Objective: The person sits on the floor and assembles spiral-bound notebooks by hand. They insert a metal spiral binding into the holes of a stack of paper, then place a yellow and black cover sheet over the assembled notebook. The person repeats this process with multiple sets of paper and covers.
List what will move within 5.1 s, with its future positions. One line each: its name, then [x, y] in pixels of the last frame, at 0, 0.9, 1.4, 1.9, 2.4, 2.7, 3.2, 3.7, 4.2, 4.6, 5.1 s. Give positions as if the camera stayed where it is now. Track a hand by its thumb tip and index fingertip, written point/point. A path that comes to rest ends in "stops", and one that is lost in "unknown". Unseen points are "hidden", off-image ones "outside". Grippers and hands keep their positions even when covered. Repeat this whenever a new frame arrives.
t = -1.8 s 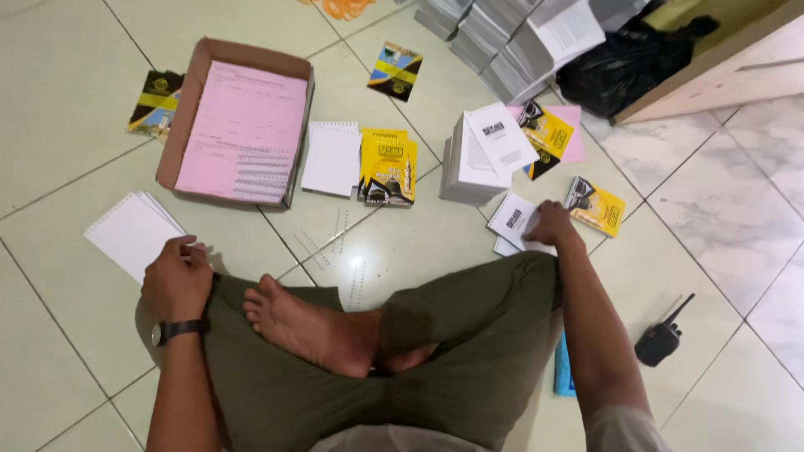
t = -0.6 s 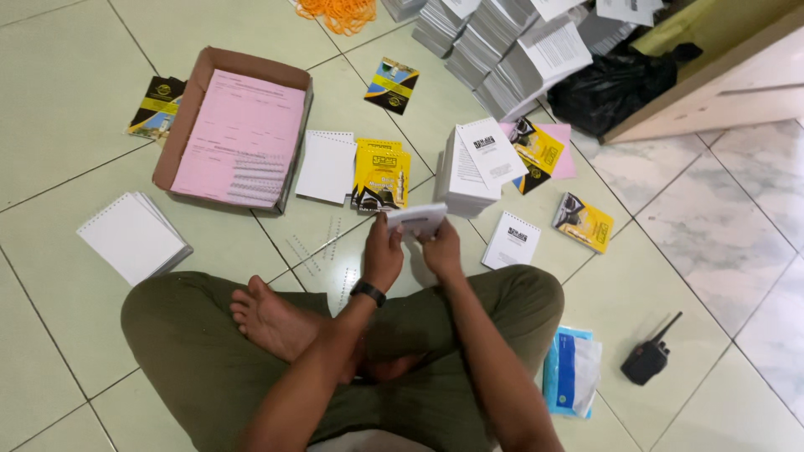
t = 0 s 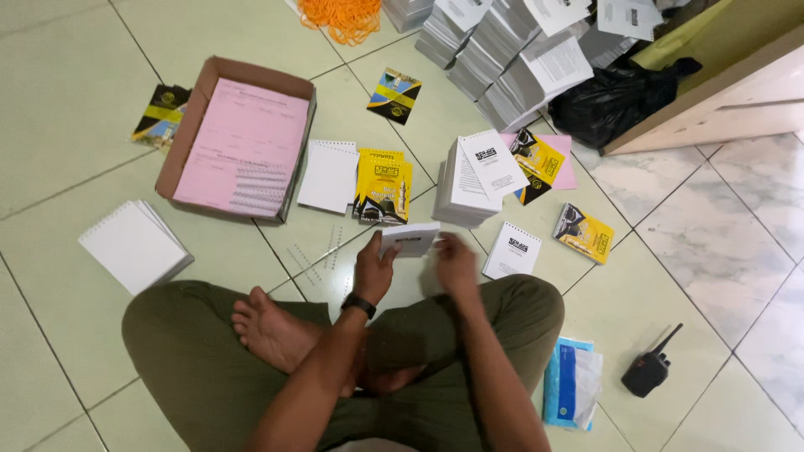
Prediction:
stack of white punched notebook pages: [410, 240] [408, 245] [406, 247] [392, 237] [351, 223] [298, 221] [308, 224] [303, 229] [258, 215] [250, 216] [249, 217]
yellow and black cover sheet: [382, 190] [382, 190] [382, 190] [382, 190] [382, 190] [377, 181] [372, 190] [325, 198] [253, 212] [245, 213] [244, 214]
left hand: [400, 242]/[384, 230] [400, 251]/[396, 241] [396, 253]/[392, 239] [379, 243]/[367, 228] [345, 225]/[330, 216] [291, 217]/[280, 213] [301, 216]/[293, 209] [286, 211]/[292, 210] [246, 214]/[231, 213] [237, 215]/[226, 216] [236, 213]/[225, 215]
right hand: [443, 250]/[441, 238] [513, 193]/[522, 191] [475, 235]/[484, 218] [402, 249]/[402, 245] [377, 249]/[391, 223] [383, 221]/[376, 196] [376, 220]/[376, 222] [343, 210]/[334, 210] [315, 230]/[308, 190] [324, 205]/[314, 193] [321, 195]/[323, 197]

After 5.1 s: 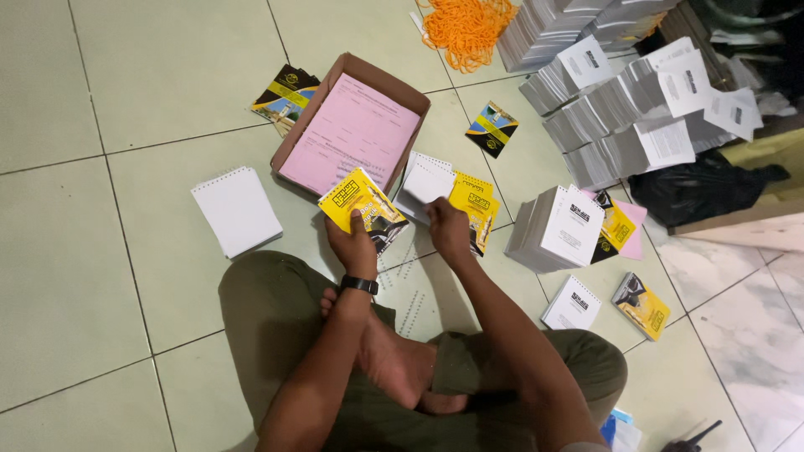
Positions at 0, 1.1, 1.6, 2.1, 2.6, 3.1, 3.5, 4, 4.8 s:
stack of white punched notebook pages: [366, 213] [413, 248] [487, 258] [475, 266] [476, 267] [455, 245] [440, 246] [492, 261] [483, 265]
yellow and black cover sheet: [363, 210] [405, 239] hidden hidden hidden hidden hidden hidden hidden
blank white punched back cover: [428, 183] [430, 224] hidden hidden hidden hidden hidden hidden hidden
left hand: [357, 207]/[343, 206] [394, 211]/[395, 212] [475, 263]/[466, 244] [465, 267]/[455, 246] [467, 271]/[457, 248] [447, 242]/[435, 228] [436, 238]/[423, 226] [480, 259]/[475, 241] [475, 266]/[466, 249]
right hand: [428, 209]/[428, 212] [462, 259]/[447, 247] [490, 273]/[494, 262] [480, 278]/[480, 284] [482, 280]/[481, 282] [444, 299]/[446, 275] [442, 309]/[444, 286] [499, 277]/[497, 272] [484, 284]/[485, 282]

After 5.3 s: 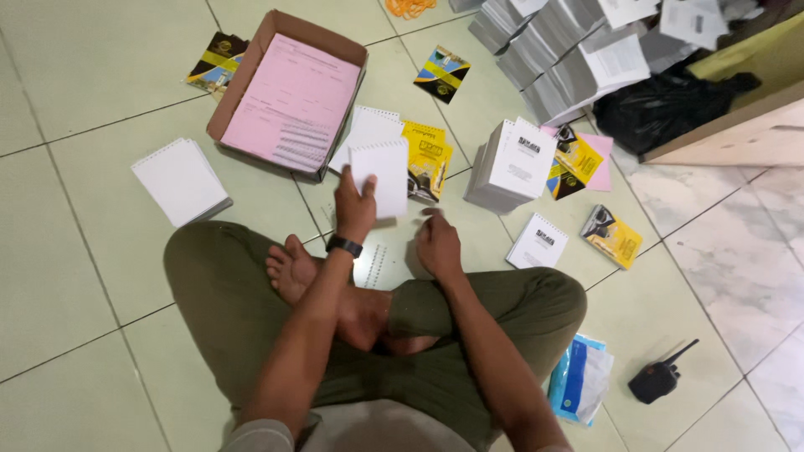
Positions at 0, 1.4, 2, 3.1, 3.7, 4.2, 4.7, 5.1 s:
stack of white punched notebook pages: [381, 178] [412, 245] [414, 247] [410, 257] stops
metal spiral binding: [376, 266] [434, 215] stops
left hand: [377, 175]/[354, 164] [415, 237]/[410, 229] [414, 240]/[411, 225] [413, 245]/[412, 227] [412, 247]/[413, 230] [411, 243]/[412, 224] stops

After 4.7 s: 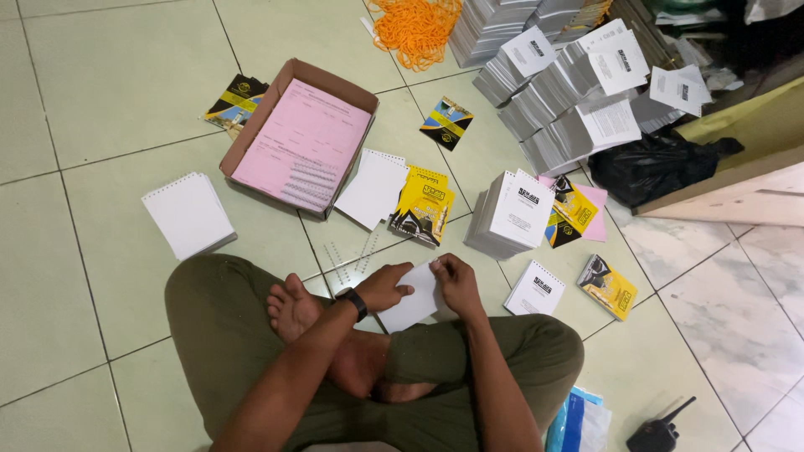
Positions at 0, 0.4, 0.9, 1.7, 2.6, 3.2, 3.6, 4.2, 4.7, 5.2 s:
stack of white punched notebook pages: [411, 298] [410, 296] [411, 290] [411, 289] [411, 286] [408, 286] [408, 288] [411, 281] [411, 287] [411, 292]
left hand: [416, 287]/[413, 267] [416, 282]/[411, 262] [413, 279]/[409, 274] [414, 277]/[412, 268] [416, 276]/[409, 256] [411, 275]/[405, 260] [410, 274]/[409, 266] [415, 270]/[410, 253] [414, 275]/[410, 258] [413, 281]/[414, 273]
right hand: [433, 262]/[433, 270] [427, 266]/[434, 271] [430, 264]/[435, 270] [435, 267]/[439, 271] [443, 265]/[444, 272] [444, 265]/[441, 264] [437, 267]/[443, 266] [438, 268]/[452, 269] [437, 270]/[446, 271] [435, 269]/[443, 268]

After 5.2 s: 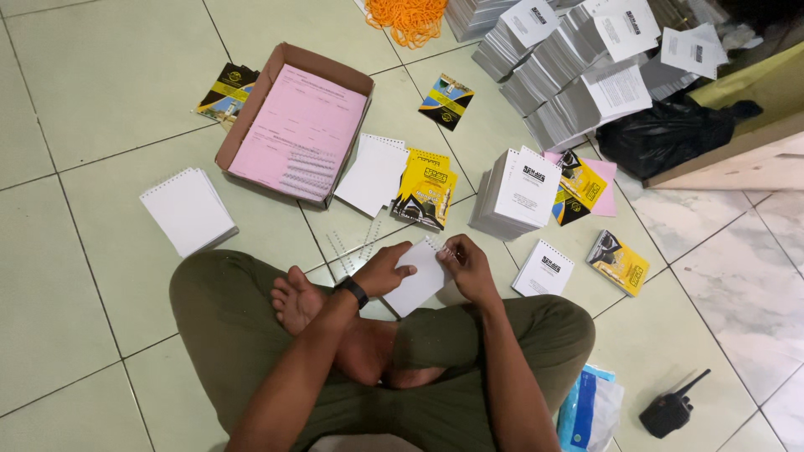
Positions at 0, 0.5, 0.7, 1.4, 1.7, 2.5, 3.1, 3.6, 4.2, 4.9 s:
stack of white punched notebook pages: [415, 277] [414, 279] [414, 278] [415, 280] [414, 283] [414, 276] [422, 281] [415, 239] [420, 239] [420, 254]
left hand: [416, 267]/[416, 258] [417, 269]/[413, 260] [417, 269]/[415, 260] [417, 270]/[415, 254] [418, 273]/[417, 254] [418, 266]/[414, 257] [421, 273]/[421, 265] [402, 242]/[423, 240] [407, 241]/[423, 238] [408, 252]/[421, 246]

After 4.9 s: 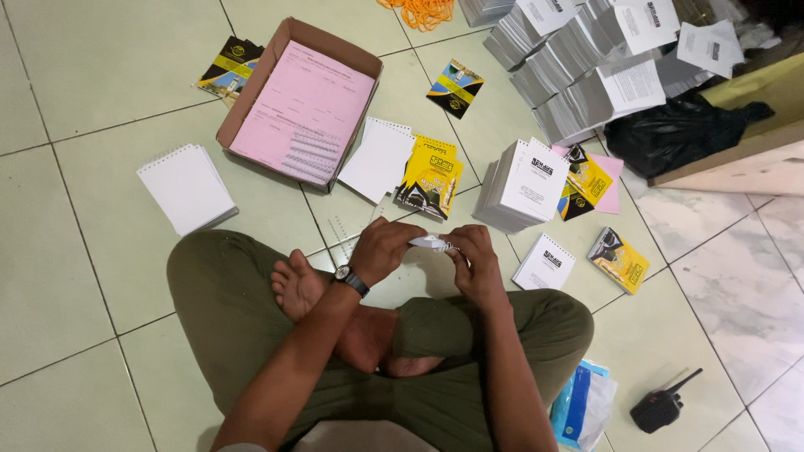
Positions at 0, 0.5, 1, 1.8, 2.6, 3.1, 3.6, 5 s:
stack of white punched notebook pages: [425, 240] [428, 240] [431, 240] [435, 241] [434, 242] [431, 237] [424, 255] [416, 268]
left hand: [412, 237]/[425, 232] [418, 240]/[433, 234] [417, 240]/[437, 234] [417, 241]/[441, 236] [418, 242]/[438, 234] [414, 238]/[427, 224] [414, 252]/[426, 230] [416, 258]/[427, 236]
right hand: [447, 246]/[442, 237] [442, 247]/[440, 235] [445, 244]/[442, 230] [448, 243]/[444, 236] [438, 245]/[452, 243] [442, 242]/[455, 218] [445, 248]/[445, 242] [446, 255]/[443, 252]

